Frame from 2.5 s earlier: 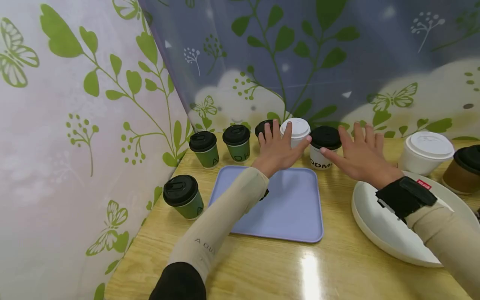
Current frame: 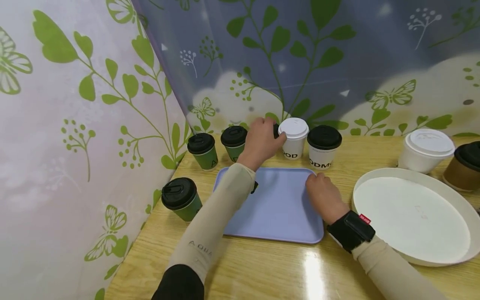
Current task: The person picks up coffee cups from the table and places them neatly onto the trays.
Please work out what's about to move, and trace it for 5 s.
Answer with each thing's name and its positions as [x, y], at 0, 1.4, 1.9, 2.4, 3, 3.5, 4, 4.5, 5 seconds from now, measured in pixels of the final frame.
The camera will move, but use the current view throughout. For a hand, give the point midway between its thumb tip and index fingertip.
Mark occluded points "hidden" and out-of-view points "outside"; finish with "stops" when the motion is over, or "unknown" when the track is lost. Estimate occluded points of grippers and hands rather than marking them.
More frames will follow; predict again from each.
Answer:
white paper cup with black lid: [323, 147] [323, 147] [323, 147] [323, 147] [323, 147] [327, 147] [330, 148] [322, 150] [304, 145]
left hand: [277, 131] [319, 134] [331, 135] [332, 138] [330, 140] [331, 139] [334, 138] [326, 141] [309, 137]

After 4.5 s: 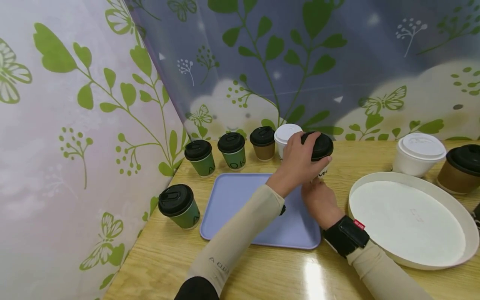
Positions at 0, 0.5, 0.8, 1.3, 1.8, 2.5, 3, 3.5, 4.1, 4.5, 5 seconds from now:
white paper cup with black lid: [317, 154] [299, 150] [284, 149] [263, 152] [250, 158] [243, 163] [238, 163] [235, 165] [234, 168] [233, 169] [231, 170]
left hand: [320, 146] [303, 142] [289, 140] [269, 143] [256, 148] [247, 151] [243, 152] [239, 153] [238, 156] stops

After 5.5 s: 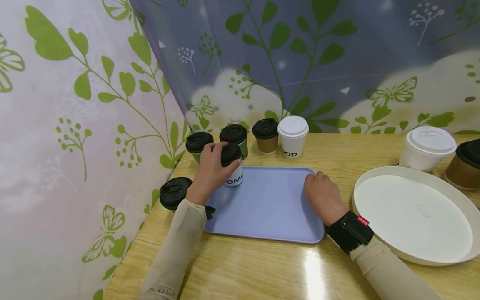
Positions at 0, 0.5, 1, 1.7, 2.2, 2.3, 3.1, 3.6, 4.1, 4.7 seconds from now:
green paper cup with black lid: [175, 195] [175, 195] [175, 195] [175, 195] [175, 195] [175, 195] [175, 195] [182, 201] [181, 200] [186, 195]

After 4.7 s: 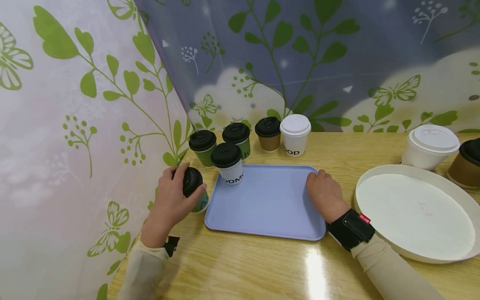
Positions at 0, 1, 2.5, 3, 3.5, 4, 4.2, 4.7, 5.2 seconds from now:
green paper cup with black lid: [191, 189] [203, 187] [217, 190] [219, 195] [218, 198] stops
left hand: [199, 174] [211, 172] [226, 175] [228, 180] [228, 182] [229, 183] [229, 184] [226, 175] [211, 137]

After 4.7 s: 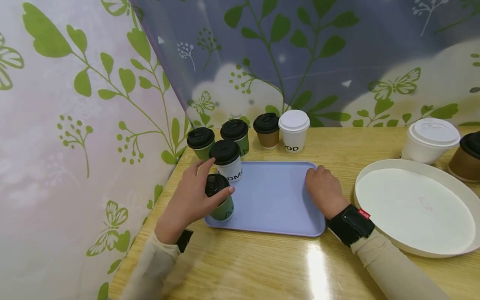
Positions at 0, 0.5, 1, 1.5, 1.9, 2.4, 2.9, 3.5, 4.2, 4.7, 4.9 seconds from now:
green paper cup with black lid: [202, 144] [202, 144] [202, 144] [202, 144] [202, 144] [202, 144] [202, 144] [198, 138] [193, 130] [201, 122] [203, 120]
left hand: [224, 173] [209, 135] [206, 124] [210, 122] unknown

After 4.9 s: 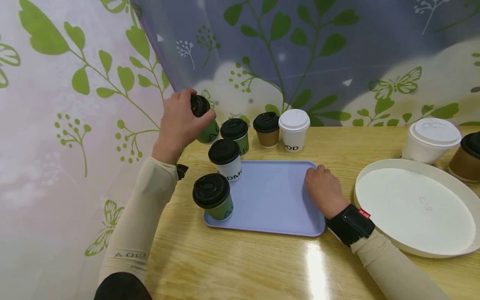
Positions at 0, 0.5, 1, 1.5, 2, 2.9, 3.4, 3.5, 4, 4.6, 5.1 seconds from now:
green paper cup with black lid: [202, 119] [217, 121] [231, 123] [247, 125] [253, 123] [260, 125] [263, 130] [263, 132] [262, 140] [263, 146] [263, 152]
left hand: [206, 105] [222, 106] [236, 108] [255, 110] [262, 108] [270, 112] [272, 118] [272, 119] [273, 128] [274, 131] [274, 137]

